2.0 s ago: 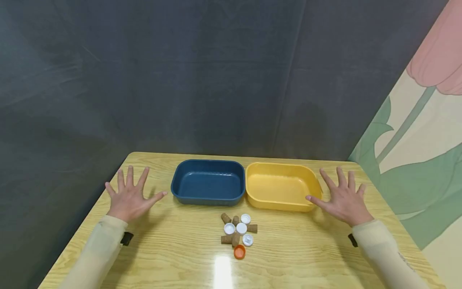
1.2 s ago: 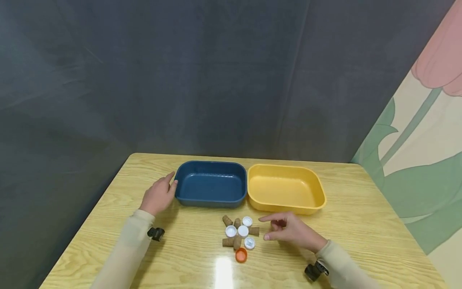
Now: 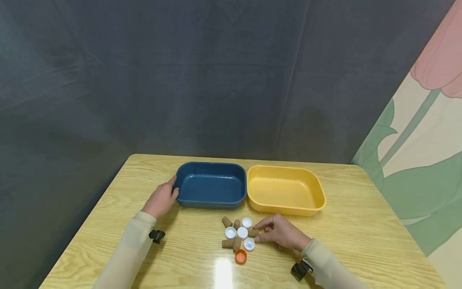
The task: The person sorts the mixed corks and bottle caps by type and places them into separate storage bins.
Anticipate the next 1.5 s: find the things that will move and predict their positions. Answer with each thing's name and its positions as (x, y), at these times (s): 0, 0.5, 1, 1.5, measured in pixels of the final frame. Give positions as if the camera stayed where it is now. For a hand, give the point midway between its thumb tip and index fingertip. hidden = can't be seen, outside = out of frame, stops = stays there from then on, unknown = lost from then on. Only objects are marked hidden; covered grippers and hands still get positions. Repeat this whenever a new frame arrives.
brown cork: (253, 233) (255, 229) (259, 208) (265, 189)
right hand: (258, 236) (260, 232) (266, 214) (270, 193)

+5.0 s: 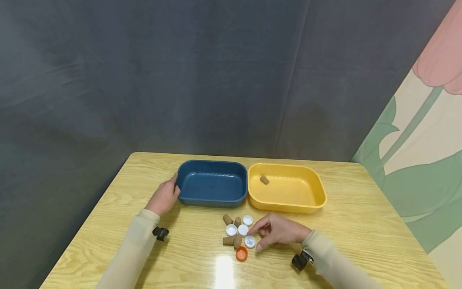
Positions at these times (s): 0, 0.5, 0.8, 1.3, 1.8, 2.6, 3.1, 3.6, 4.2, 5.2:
white bottle cap with printed inside: (250, 242) (250, 242) (250, 241) (250, 241) (250, 241) (250, 220) (243, 202) (234, 184) (221, 172) (221, 177)
right hand: (258, 243) (255, 244) (253, 244) (253, 245) (253, 245) (253, 224) (246, 204) (237, 188) (224, 175) (224, 180)

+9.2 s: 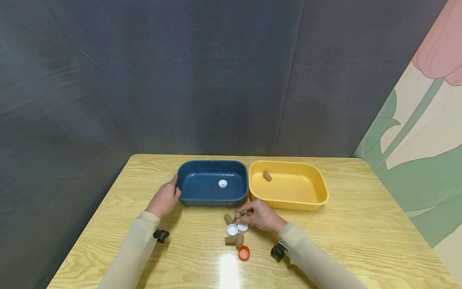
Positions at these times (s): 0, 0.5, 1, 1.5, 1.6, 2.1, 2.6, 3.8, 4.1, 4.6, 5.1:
brown cork: (238, 216) (237, 217) (237, 214) (245, 199) (248, 196) (262, 183) (272, 174) (276, 168) (275, 170) (281, 176) (281, 176)
right hand: (241, 219) (240, 220) (241, 217) (248, 203) (251, 200) (266, 186) (277, 175) (279, 169) stops

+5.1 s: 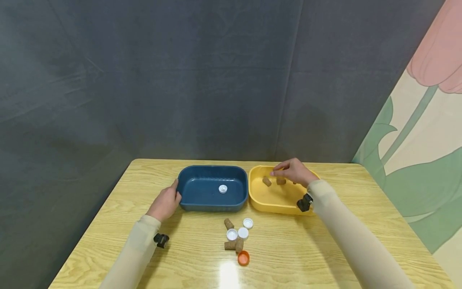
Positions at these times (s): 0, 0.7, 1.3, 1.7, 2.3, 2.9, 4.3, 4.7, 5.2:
plain white bottle cap: (243, 233) (243, 233) (243, 233) (243, 233) (243, 233) (244, 232) (243, 208) (241, 199) (235, 189)
right hand: (277, 173) (264, 195) (248, 230) (247, 236) (247, 237) (247, 235) (247, 210) (244, 203) (238, 192)

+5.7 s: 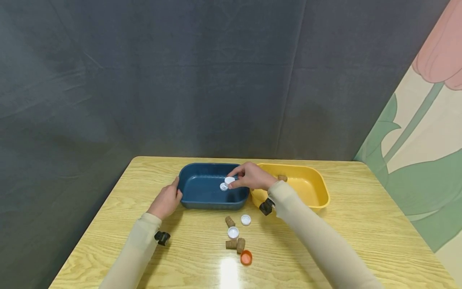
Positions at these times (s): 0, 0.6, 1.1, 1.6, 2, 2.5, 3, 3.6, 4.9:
plain white bottle cap: (230, 181) (227, 182) (226, 183) (239, 192) stops
right hand: (233, 184) (230, 184) (229, 184) (229, 185) (226, 191) (235, 217) (243, 237) (244, 247) (243, 246)

